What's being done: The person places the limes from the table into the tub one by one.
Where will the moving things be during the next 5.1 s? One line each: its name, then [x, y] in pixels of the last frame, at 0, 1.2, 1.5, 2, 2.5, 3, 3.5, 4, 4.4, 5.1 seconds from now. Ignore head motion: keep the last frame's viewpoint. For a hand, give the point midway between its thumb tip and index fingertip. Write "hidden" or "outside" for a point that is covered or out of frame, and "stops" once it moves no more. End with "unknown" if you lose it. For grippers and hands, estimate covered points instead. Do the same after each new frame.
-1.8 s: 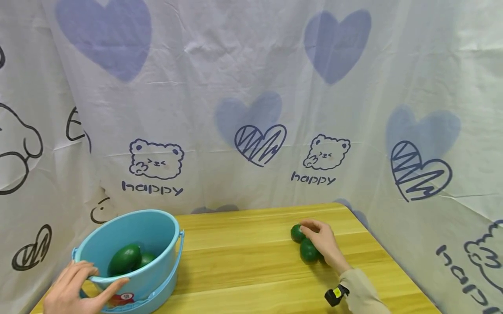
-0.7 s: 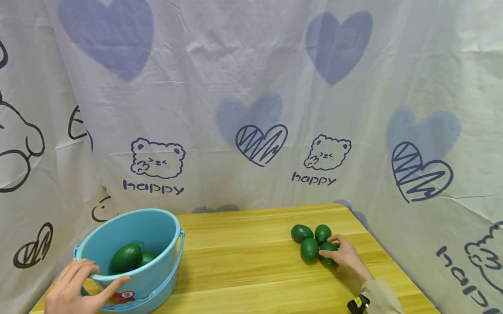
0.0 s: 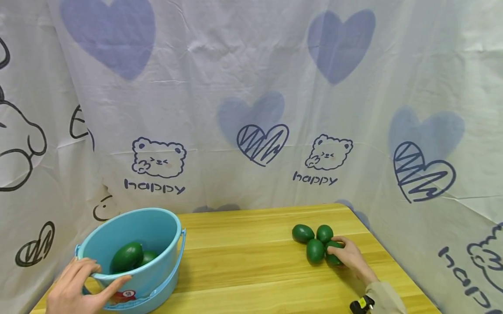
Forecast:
green lime: [335, 253] [342, 247] [340, 242] [335, 237] [322, 238] [317, 238] [316, 239] [302, 239] [278, 239] [248, 238]
right hand: [325, 239] [328, 234] [327, 232] [321, 228] [308, 227] [304, 228] [303, 229] [289, 230] [267, 232] [236, 232]

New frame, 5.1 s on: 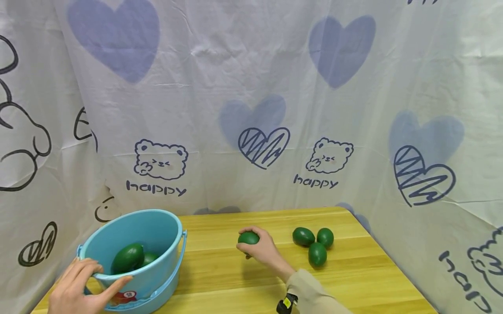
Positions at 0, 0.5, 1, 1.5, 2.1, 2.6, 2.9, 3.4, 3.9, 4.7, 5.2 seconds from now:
green lime: [248, 240] [222, 238] [201, 230] [178, 224] [168, 219] [160, 249] stops
right hand: [237, 234] [212, 234] [191, 226] [174, 222] [163, 218] [169, 219] [177, 218] [192, 221] [212, 225] [243, 228] [266, 228]

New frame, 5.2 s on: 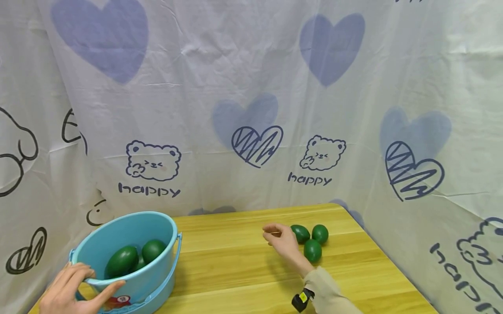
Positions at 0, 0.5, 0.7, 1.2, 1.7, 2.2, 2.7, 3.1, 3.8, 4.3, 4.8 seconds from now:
green lime: [313, 251] [313, 251] [313, 251] [313, 251] [312, 250] [312, 250] [312, 251] [308, 250] [299, 249] [289, 246] [277, 244]
right hand: [261, 227] [282, 227] [289, 228] [303, 231] [302, 241] [304, 241] [304, 242] [299, 243] [290, 243] [279, 241] [266, 239]

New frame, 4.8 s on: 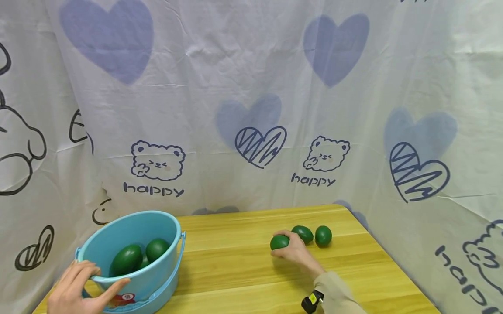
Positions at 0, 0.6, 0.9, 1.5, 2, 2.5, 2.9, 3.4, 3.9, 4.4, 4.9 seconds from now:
green lime: [280, 244] [254, 240] [246, 239] [228, 237] [213, 233] [192, 223] [178, 221] [161, 224] hidden hidden hidden
right hand: [269, 239] [245, 237] [237, 237] [220, 234] [208, 230] [187, 219] [174, 218] [158, 221] [161, 221] [172, 221] [188, 222]

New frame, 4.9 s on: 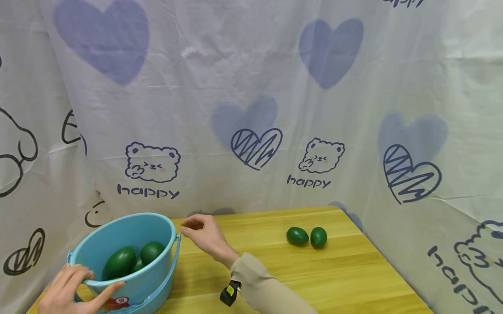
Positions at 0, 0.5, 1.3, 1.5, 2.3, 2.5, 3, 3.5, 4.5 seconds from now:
green lime: [318, 237] [318, 237] [318, 237] [318, 237] [318, 237] [318, 237] [317, 237] [318, 236] [326, 228]
right hand: [183, 224] [204, 228] [241, 226] [250, 226] [301, 217] [307, 218] [309, 226] [308, 231] [314, 222]

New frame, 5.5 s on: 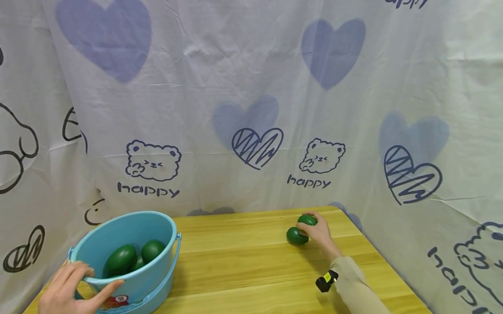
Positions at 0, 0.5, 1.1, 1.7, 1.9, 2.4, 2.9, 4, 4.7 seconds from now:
green lime: [307, 222] [297, 221] [281, 222] [260, 221] [253, 222] [235, 222] [210, 226] [175, 218] [163, 217]
right hand: [296, 216] [284, 214] [270, 216] [249, 217] [243, 217] [225, 218] [200, 224] [168, 217] [159, 215]

